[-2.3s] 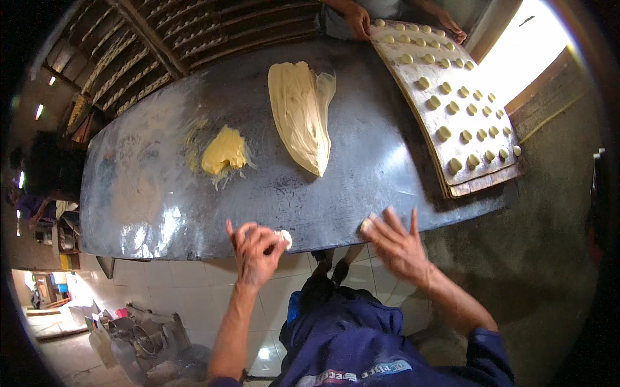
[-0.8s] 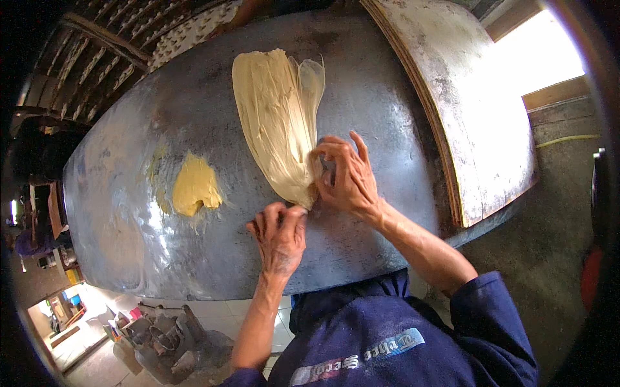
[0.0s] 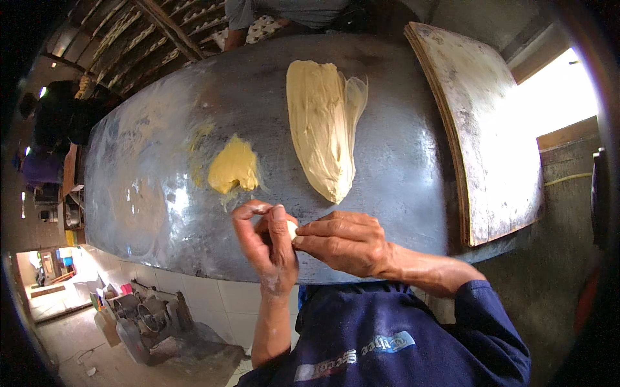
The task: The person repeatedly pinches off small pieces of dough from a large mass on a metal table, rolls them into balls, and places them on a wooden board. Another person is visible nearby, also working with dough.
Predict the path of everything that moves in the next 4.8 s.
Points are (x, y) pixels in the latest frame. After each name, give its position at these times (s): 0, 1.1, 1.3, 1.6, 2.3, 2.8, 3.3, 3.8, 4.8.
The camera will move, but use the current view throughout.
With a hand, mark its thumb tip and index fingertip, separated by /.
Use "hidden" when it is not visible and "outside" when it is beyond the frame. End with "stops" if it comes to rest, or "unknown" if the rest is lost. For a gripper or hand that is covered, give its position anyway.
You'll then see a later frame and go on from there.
small dough ball: (290, 231) (280, 225) (296, 213) (292, 216) (283, 223) (283, 223) hidden hidden (285, 218)
small dough ball: hidden (394, 263) (391, 256) (385, 247) (371, 223) hidden hidden hidden (366, 214)
left hand: (268, 211)/(262, 208) (289, 231)/(285, 225) (296, 226)/(293, 221) (292, 236)/(292, 229) (294, 209)/(278, 190) (179, 202)/(161, 200) (303, 231)/(302, 222) (317, 235)/(318, 230) (304, 210)/(295, 201)
right hand: (319, 238)/(308, 229) (372, 263)/(384, 250) (364, 246)/(373, 227) (368, 231)/(365, 214) (367, 236)/(375, 232) (320, 170)/(313, 157) (374, 227)/(373, 207) (363, 222)/(354, 204) (362, 221)/(373, 189)

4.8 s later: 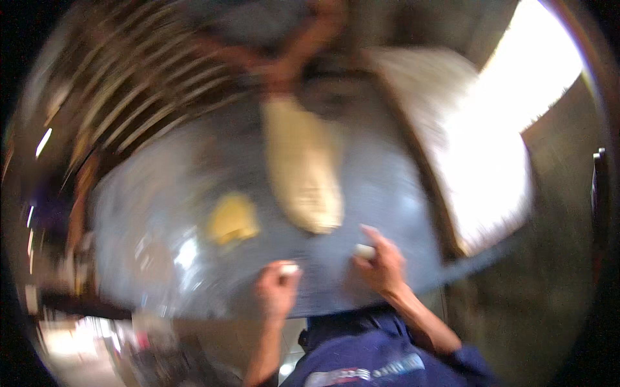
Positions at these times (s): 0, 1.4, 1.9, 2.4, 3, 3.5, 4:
small dough ball: (289, 270) hidden hidden (461, 201) stops
small dough ball: (364, 253) hidden hidden (463, 229) stops
left hand: (305, 260)/(296, 252) (335, 236)/(346, 243) (221, 274)/(240, 260) (336, 256)/(340, 247) (318, 268)/(316, 254) (328, 278)/(326, 269) (316, 270)/(315, 267)
right hand: (361, 260)/(367, 229) (361, 235)/(371, 225) (309, 260)/(317, 250) (368, 286)/(366, 263) (372, 253)/(365, 233) (363, 258)/(355, 241) (370, 240)/(362, 224)

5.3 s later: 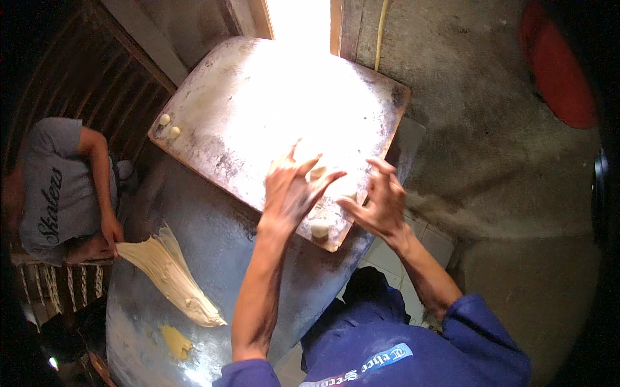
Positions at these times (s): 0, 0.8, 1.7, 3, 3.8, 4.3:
small dough ball: hidden hidden (222, 347) hidden (233, 342) (249, 354)
small dough ball: hidden hidden outside hidden (260, 284) hidden
left hand: (336, 186)/(310, 165) (220, 307)/(232, 308) (235, 358)/(231, 347) (260, 346)/(255, 344) (236, 337)/(223, 333) (253, 342)/(244, 332)
right hand: (341, 203)/(372, 166) (251, 318)/(252, 311) outside/(302, 367) (273, 303)/(256, 301) (259, 281)/(239, 271) (275, 304)/(267, 302)

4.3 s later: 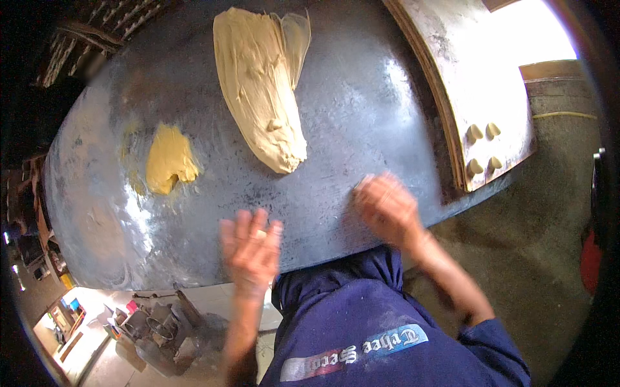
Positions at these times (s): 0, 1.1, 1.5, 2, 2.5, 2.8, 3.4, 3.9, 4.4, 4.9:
small dough ball: (492, 130) (492, 130) (492, 130) (494, 130) (375, 195) (286, 237) (296, 218) (288, 221) (279, 224) (496, 133)
small dough ball: (260, 235) (236, 217) (505, 104) (509, 128) stops
small dough ball: hidden (358, 157) (527, 170) (514, 145) stops
left hand: (279, 222)/(275, 202) (248, 206)/(240, 195) (495, 119)/(506, 92) (487, 107)/(486, 89) (277, 142)/(261, 143) (292, 215)/(292, 209) (309, 218)/(308, 223) (298, 209)/(301, 210) (296, 232)/(261, 211) (487, 152)/(482, 132)
right hand: (353, 192)/(349, 184) (345, 155)/(356, 128) (507, 157)/(545, 163) (497, 137)/(499, 131) (391, 224)/(381, 216) (390, 174)/(392, 168) (390, 164)/(392, 156) (290, 158)/(281, 144) (405, 193)/(400, 178) (356, 222)/(361, 202)

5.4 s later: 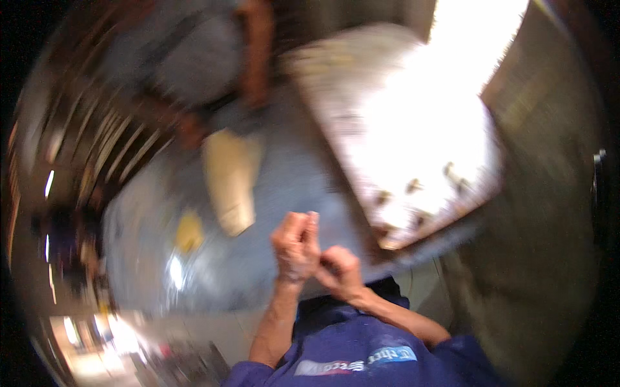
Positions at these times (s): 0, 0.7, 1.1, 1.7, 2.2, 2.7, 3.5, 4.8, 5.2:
left hand: (309, 224)/(303, 232) (212, 252)/(229, 235) (226, 237)/(242, 232) (219, 309)/(225, 307) (243, 220)/(248, 214) (275, 269)/(268, 258) (251, 274)/(251, 274) (261, 276)/(259, 272) (267, 275)/(267, 271)
right hand: (308, 263)/(313, 259) (223, 236)/(225, 212) (243, 244)/(245, 239) (233, 294)/(222, 287) (282, 324)/(277, 304) (302, 260)/(293, 240) (294, 247)/(282, 230) (306, 257)/(293, 241) (296, 257)/(285, 238)

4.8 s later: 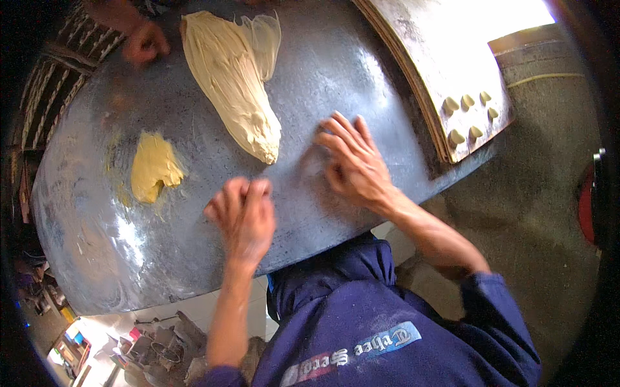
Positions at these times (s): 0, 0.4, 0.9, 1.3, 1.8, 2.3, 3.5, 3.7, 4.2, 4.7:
large dough mass: (231, 85) (231, 85) (231, 85) (231, 85) (231, 85) (231, 85) (229, 74) (219, 87) (222, 93) (235, 104)
small dough ball: hidden hidden hidden (300, 154) (493, 88) stops
small dough ball: hidden hidden (346, 177) (386, 160) (502, 111) stops
small dough piece: hidden hidden hidden hidden hidden hidden hidden hidden (251, 148) (265, 260)
left hand: (274, 218)/(274, 213) (281, 215)/(282, 209) (259, 225)/(259, 217) (318, 145)/(299, 120) (495, 82)/(489, 64) (467, 105)/(469, 94) (282, 141)/(304, 145) (245, 215)/(255, 219) (214, 167)/(241, 154) (281, 245)/(275, 241)
right hand: (339, 180)/(326, 159) (327, 181)/(315, 155) (333, 177)/(326, 148) (390, 168)/(412, 135) (504, 120)/(524, 119) (465, 126)/(489, 108) (332, 163)/(355, 148) (243, 215)/(249, 197) (278, 261)/(257, 249) (350, 224)/(343, 198)

